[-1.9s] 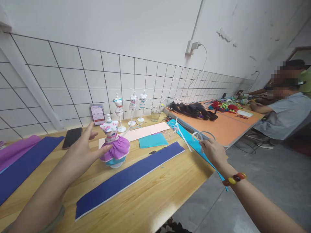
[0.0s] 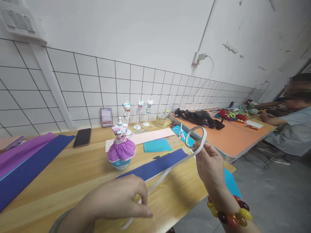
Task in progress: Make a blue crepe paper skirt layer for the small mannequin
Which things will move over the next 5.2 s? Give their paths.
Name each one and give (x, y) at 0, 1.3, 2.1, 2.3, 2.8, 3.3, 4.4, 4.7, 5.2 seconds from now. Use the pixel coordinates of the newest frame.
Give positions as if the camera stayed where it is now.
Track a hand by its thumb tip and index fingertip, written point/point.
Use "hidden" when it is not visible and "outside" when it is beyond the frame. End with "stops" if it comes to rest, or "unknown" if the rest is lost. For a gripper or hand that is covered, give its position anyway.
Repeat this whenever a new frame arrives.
roll of white double-sided tape: (196, 139) (156, 154) (164, 149) (159, 155) (142, 147) (132, 127) (156, 169) (159, 170) (158, 183)
left hand: (152, 214)/(149, 210) (149, 164)/(157, 166) (154, 162)/(152, 167) (157, 165)/(152, 169) (139, 158)/(136, 165) (117, 145)/(117, 152) (117, 146)/(112, 142) (126, 146)/(122, 136) (122, 142)/(121, 133)
right hand: (197, 145)/(196, 145) (162, 163)/(160, 162) (165, 161)/(161, 152) (161, 162)/(166, 142) (153, 153)/(162, 134) (136, 139)/(140, 124) (156, 177)/(157, 185) (158, 181)/(160, 188) (161, 152)/(158, 154)

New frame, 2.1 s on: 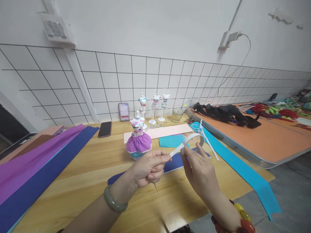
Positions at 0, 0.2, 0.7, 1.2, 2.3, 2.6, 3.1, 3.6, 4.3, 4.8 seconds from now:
small mannequin with purple and turquoise skirt: (138, 138) (138, 138) (138, 138) (138, 138) (138, 138) (139, 139) (137, 138) (135, 136) (135, 161) (130, 169)
roll of white double-sided tape: (193, 144) (185, 149) (164, 138) (152, 118) (174, 162) (177, 165) (175, 178) stops
left hand: (171, 157)/(169, 161) (175, 160)/(169, 163) (156, 152)/(153, 158) (135, 137)/(135, 144) (135, 138)/(130, 135) (142, 139)/(139, 129) (139, 134)/(138, 126) (137, 132)/(134, 125) (131, 149)/(137, 142) (124, 155)/(132, 144)
right hand: (183, 157)/(179, 148) (178, 158)/(184, 138) (170, 147)/(181, 129) (152, 132)/(157, 118) (172, 171)/(173, 179) (174, 176)/(176, 183) (177, 147)/(174, 150) (179, 154)/(180, 159) (177, 141)/(166, 150) unknown

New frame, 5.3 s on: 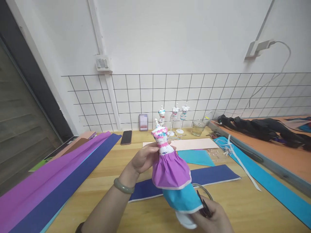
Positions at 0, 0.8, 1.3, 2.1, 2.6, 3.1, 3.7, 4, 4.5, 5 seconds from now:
small mannequin with purple and turquoise skirt: (170, 166) (171, 169) (173, 173) (175, 175) (174, 171) (173, 171) (169, 161) (161, 153) (163, 161) (167, 163)
black and yellow thread snips: hidden (200, 175) (192, 172) (191, 171) (189, 168) (187, 168) (188, 169) (188, 171) (233, 195) hidden
left hand: (160, 148)/(171, 143) (175, 157)/(176, 147) (180, 163)/(184, 153) (181, 164)/(183, 156) (179, 163)/(181, 156) (178, 163)/(178, 156) (173, 158)/(176, 145) (164, 149)/(165, 138) (165, 147)/(167, 140) (169, 152)/(173, 143)

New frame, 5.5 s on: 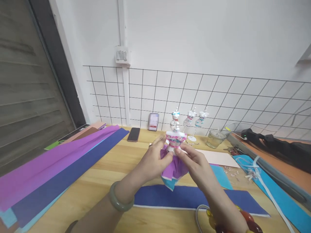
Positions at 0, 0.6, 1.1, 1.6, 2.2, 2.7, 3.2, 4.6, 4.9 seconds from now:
small mannequin with purple and turquoise skirt: (174, 161) (175, 163) (172, 167) (171, 166) (168, 170) (171, 170) (182, 171) (184, 152) (180, 168)
small pink paper scrap: hidden hidden hidden hidden (174, 150) (167, 143) (179, 144) hidden hidden
left hand: (173, 150)/(174, 140) (170, 150)/(174, 148) (168, 150)/(172, 153) (169, 147)/(172, 147) (166, 146)/(169, 151) (166, 141)/(169, 146) (159, 135)/(166, 140) (171, 146)/(168, 148) (168, 146)/(172, 144)
right hand: (176, 148)/(169, 146) (172, 153)/(175, 152) (171, 154)/(174, 154) (172, 152)/(173, 153) (173, 153)/(172, 156) (179, 151)/(171, 150) (187, 151)/(180, 148) (209, 139)/(208, 134) (201, 140)/(195, 136)

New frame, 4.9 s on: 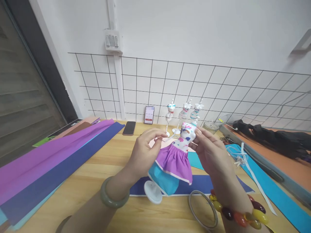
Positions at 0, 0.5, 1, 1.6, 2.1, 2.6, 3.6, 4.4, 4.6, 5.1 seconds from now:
small mannequin with purple and turquoise skirt: (175, 159) (179, 161) (176, 163) (176, 164) (180, 161) (174, 167) (156, 138) (173, 167) (180, 183) (164, 160)
left hand: (164, 138)/(168, 136) (157, 136)/(158, 133) (134, 142)/(132, 139) (136, 148)/(134, 145) (138, 142)/(134, 139) (176, 149)/(175, 144) (164, 147)/(171, 148) (171, 150)/(174, 140) (185, 169)/(183, 154) (170, 150)/(168, 139)
right hand: (196, 130)/(191, 127) (197, 131)/(192, 128) (193, 131)/(188, 128) (192, 131)/(187, 128) (196, 130)/(191, 126) (186, 133)/(182, 130) (191, 137)/(185, 127) (192, 133)/(184, 136) (190, 134)/(180, 140) (176, 140)/(175, 143)

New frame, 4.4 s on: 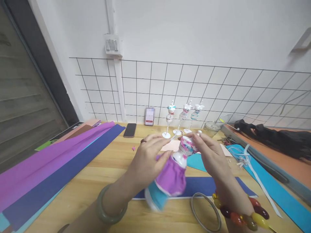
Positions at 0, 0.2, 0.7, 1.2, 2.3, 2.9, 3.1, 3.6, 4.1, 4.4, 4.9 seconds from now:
small mannequin with purple and turquoise skirt: (173, 170) (181, 187) (164, 163) (164, 162) (165, 161) (167, 164) (167, 166) (165, 165) (165, 161) (166, 161) (165, 157)
left hand: (171, 153)/(174, 142) (185, 172)/(183, 156) (171, 152)/(168, 142) (169, 153)/(168, 142) (171, 152)/(170, 139) (168, 152)/(170, 141) (166, 153)/(170, 141) (163, 150)/(167, 140) (164, 141)/(158, 125) (176, 157)/(173, 145) (169, 149)/(172, 142)
right hand: (192, 135)/(184, 138) (190, 136)/(180, 142) (176, 143)/(175, 145) (173, 149)/(168, 152) (175, 149)/(172, 151) (177, 148)/(175, 150) (179, 149)/(177, 151) (189, 141)/(180, 140) (178, 144)/(178, 151) (175, 147)/(175, 154) (172, 150)/(170, 153)

